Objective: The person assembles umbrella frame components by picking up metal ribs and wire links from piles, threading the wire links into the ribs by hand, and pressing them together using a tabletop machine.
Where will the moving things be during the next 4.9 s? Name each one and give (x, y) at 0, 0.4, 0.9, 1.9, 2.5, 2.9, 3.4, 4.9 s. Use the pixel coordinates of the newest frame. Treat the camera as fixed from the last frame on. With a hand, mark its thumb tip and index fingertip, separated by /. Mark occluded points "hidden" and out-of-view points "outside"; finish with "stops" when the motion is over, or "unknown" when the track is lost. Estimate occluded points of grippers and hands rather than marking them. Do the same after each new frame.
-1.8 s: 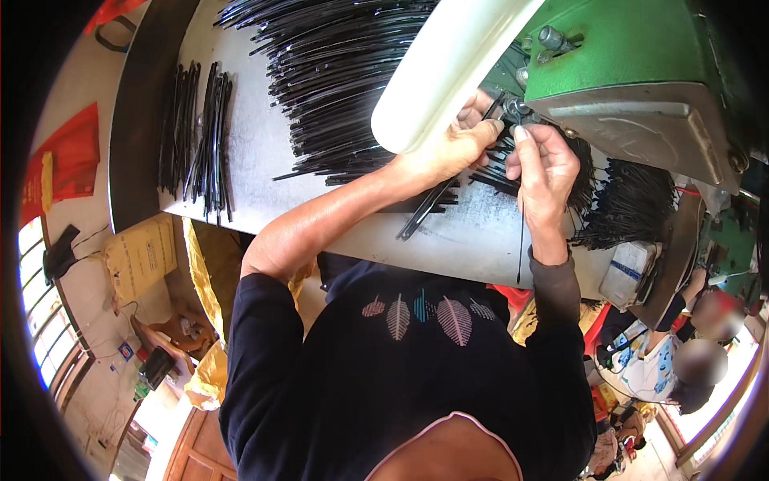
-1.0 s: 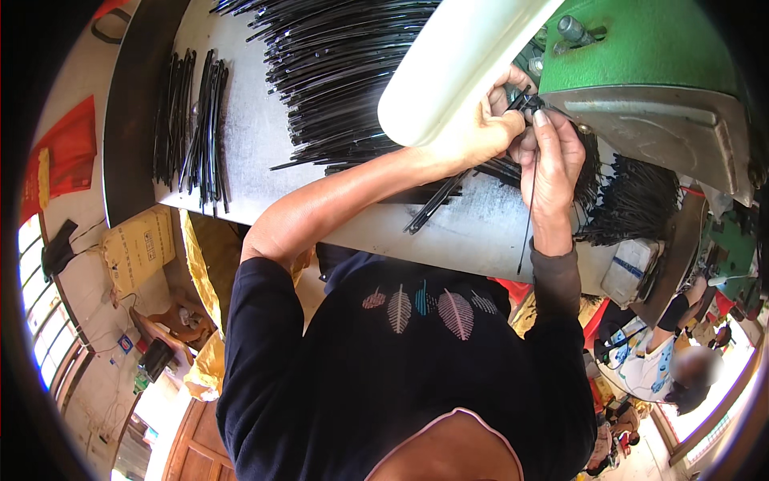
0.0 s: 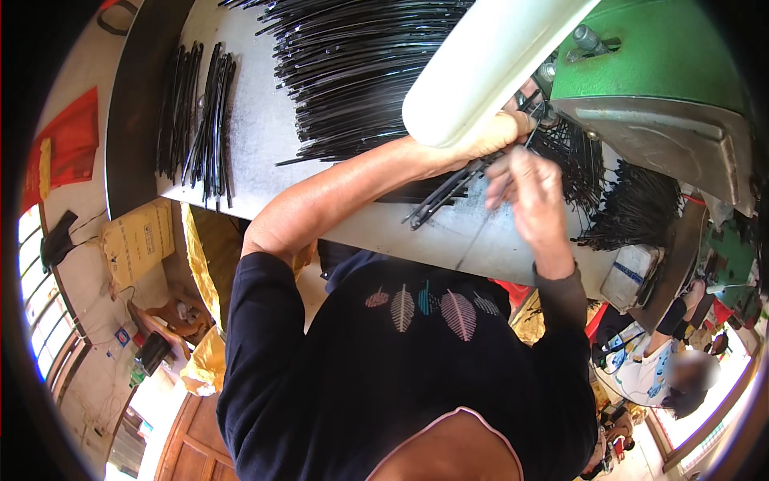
black folding umbrella rib: (471, 170) (483, 174) (490, 169) (234, 124) (234, 124) (234, 124) (234, 124) hidden
short black metal strut: hidden hidden hidden (514, 195) (508, 201) (504, 192) (500, 168) (534, 145)
left hand: (527, 127)/(529, 104) (536, 124)/(535, 104) (533, 116)/(531, 102) (410, 212)/(408, 195) (485, 178)/(475, 190) (443, 91)/(439, 81) (481, 104)/(493, 86) (497, 123)/(509, 105)
right hand: (516, 148)/(495, 171) (510, 153)/(487, 178) (525, 141)/(497, 165) (515, 196)/(519, 193) (497, 203)/(491, 200) (494, 182)/(493, 179) (498, 156)/(500, 152) (530, 133)/(527, 130)

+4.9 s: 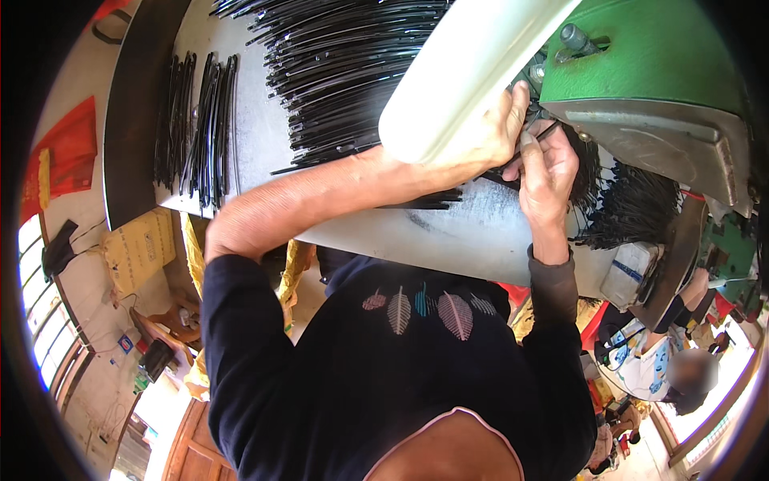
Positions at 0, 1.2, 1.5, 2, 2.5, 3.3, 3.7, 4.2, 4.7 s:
black folding umbrella rib: (519, 118) (464, 130) (507, 89) (504, 86) (518, 93) (520, 211) (476, 177) (461, 181) (450, 187)
thin wire link: hidden hidden hidden hidden hidden hidden (473, 184) (528, 206) (528, 209)
left hand: (491, 125)/(502, 107) (415, 111)/(422, 132) (486, 93)/(494, 97) (487, 71)/(499, 78) (488, 73)/(498, 82) (512, 158)/(511, 165) (499, 125)/(503, 132) (511, 130)/(511, 121) (502, 126)/(510, 105)
right hand: (524, 134)/(522, 131) (553, 138)/(527, 121) (596, 139)/(579, 115) (587, 137)/(577, 114) (586, 141)/(570, 130) (623, 167)/(627, 160) (517, 156)/(516, 130) (534, 128)/(526, 126) (523, 127)/(515, 125)

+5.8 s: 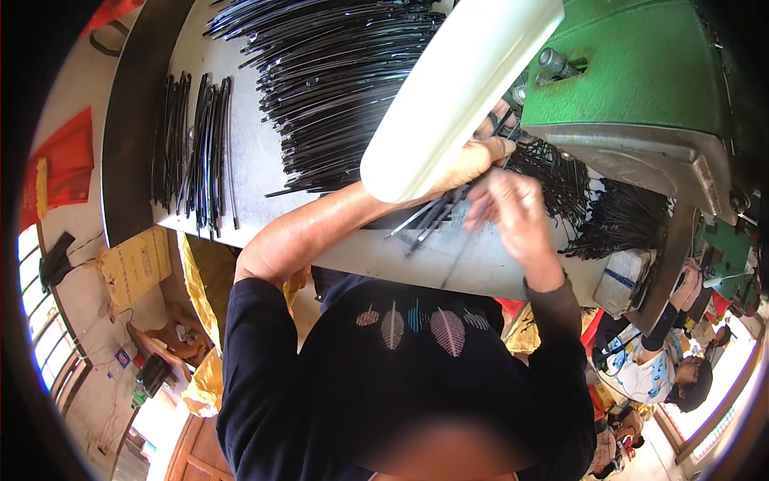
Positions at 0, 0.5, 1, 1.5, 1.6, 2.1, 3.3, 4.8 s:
black folding umbrella rib: (452, 195) (461, 198) (464, 195) (441, 193) (395, 178) (218, 145) stops
short black metal strut: hidden hidden hidden hidden hidden (494, 177) (500, 214) (507, 176)
left hand: (494, 149)/(499, 128) (500, 139)/(507, 118) (501, 142)/(510, 123) (506, 129)/(500, 123) (449, 106)/(437, 97) (387, 227)/(388, 204) (484, 103)/(464, 105) (470, 131)/(480, 116)
right hand: (494, 169)/(475, 196) (491, 176)/(467, 204) (501, 169)/(476, 197) (459, 189)/(447, 198) (467, 208)/(471, 203) (504, 192)/(510, 189) (483, 209)/(479, 202) (494, 163)/(491, 151)

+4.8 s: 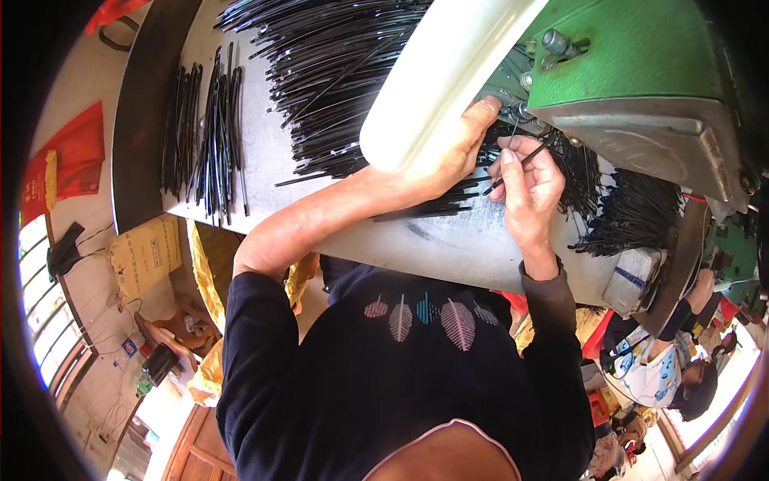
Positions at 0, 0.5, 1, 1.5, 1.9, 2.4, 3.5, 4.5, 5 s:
short black metal strut: (517, 168) (528, 162) (531, 165) (501, 157) (494, 152) (492, 141) hidden hidden hidden
black folding umbrella rib: (493, 130) (509, 129) (522, 124) (467, 136) (461, 136) (455, 136) (495, 98) (504, 99) (494, 99)
left hand: (480, 122)/(489, 107) (489, 130)/(504, 116) (484, 137)/(495, 119) (454, 145)/(451, 154) (446, 137)/(442, 154) (426, 143)/(419, 157) (483, 89)/(496, 95) (492, 87)/(502, 87) (478, 85)/(488, 86)
right hand: (504, 155)/(501, 143) (518, 150)/(512, 140) (522, 151)/(514, 148) (524, 149)/(502, 144) (511, 143)/(492, 131) (513, 130)/(487, 113) (585, 140)/(570, 122) (583, 139)/(569, 127) (574, 137)/(560, 130)

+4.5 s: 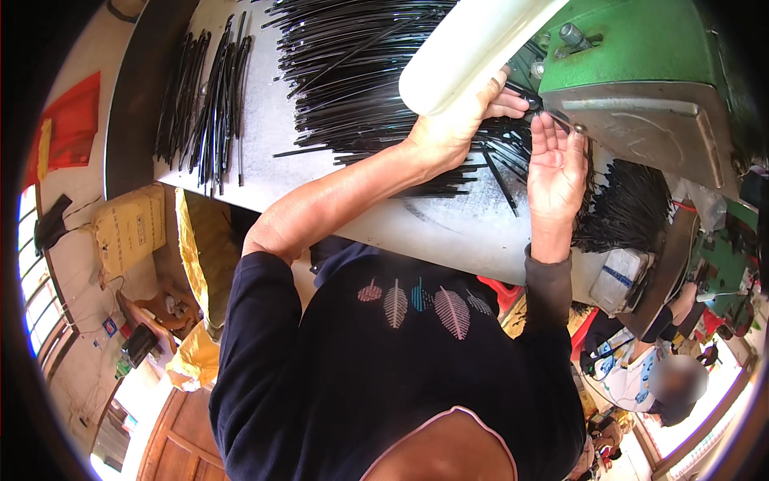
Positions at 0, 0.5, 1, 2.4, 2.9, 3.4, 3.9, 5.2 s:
black folding umbrella rib: (511, 88) (500, 88) (514, 114) (451, 182) (449, 183) (453, 179) (452, 177) (479, 174)
thin wire link: hidden hidden hidden (531, 209) (528, 206) (524, 203) (520, 206) (495, 213)
left hand: (501, 75)/(509, 77) (487, 73)/(496, 76) (506, 97)/(514, 107) (509, 124)/(512, 108) (505, 129)/(512, 110) (519, 122)/(527, 105) (525, 122)/(535, 103) (533, 121)/(531, 102)
right hand: (582, 135)/(569, 122) (573, 133)/(561, 124) (614, 186)/(614, 179) (535, 125)/(527, 121) (537, 121)/(523, 119) (545, 121)/(529, 118) (547, 117)/(528, 125) (523, 147)/(493, 178)

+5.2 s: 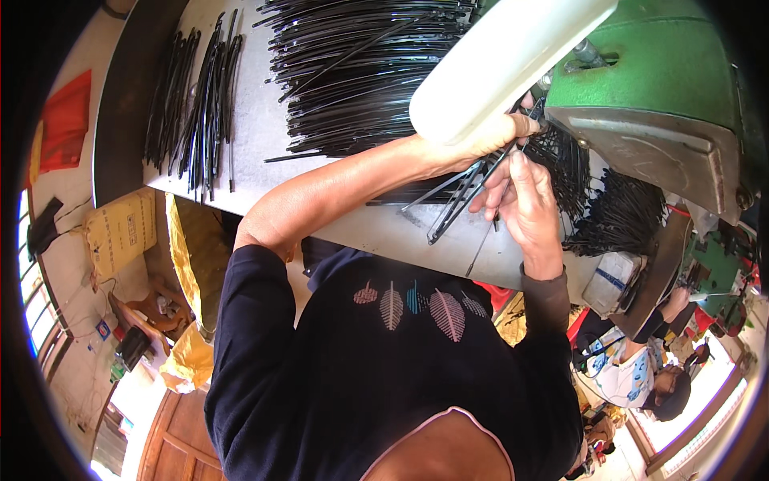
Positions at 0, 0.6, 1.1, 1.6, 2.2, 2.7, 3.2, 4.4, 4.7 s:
black folding umbrella rib: (476, 180) (481, 181) (464, 175) (232, 106) stops
thin wire link: (491, 220) (488, 217) (468, 219) hidden hidden hidden hidden hidden hidden
short black metal strut: (496, 193) (496, 193) (496, 193) (498, 199) (491, 210) (495, 201) (503, 173) (530, 151) (531, 154)
left hand: (532, 127)/(531, 108) (531, 125)/(528, 110) (537, 118)/(531, 118) (313, 43)/(311, 5) (487, 211)/(483, 207) (466, 120)/(453, 116) (462, 101)/(482, 93) (503, 117)/(515, 108) (505, 117)/(515, 108)
right hand: (521, 153)/(490, 184) (523, 150)/(495, 178) (540, 177)/(523, 181) (506, 212)/(512, 209) (496, 223)/(497, 220) (486, 194)/(481, 193) (493, 161)/(489, 156) (521, 142)/(518, 132) (521, 143)/(518, 133)

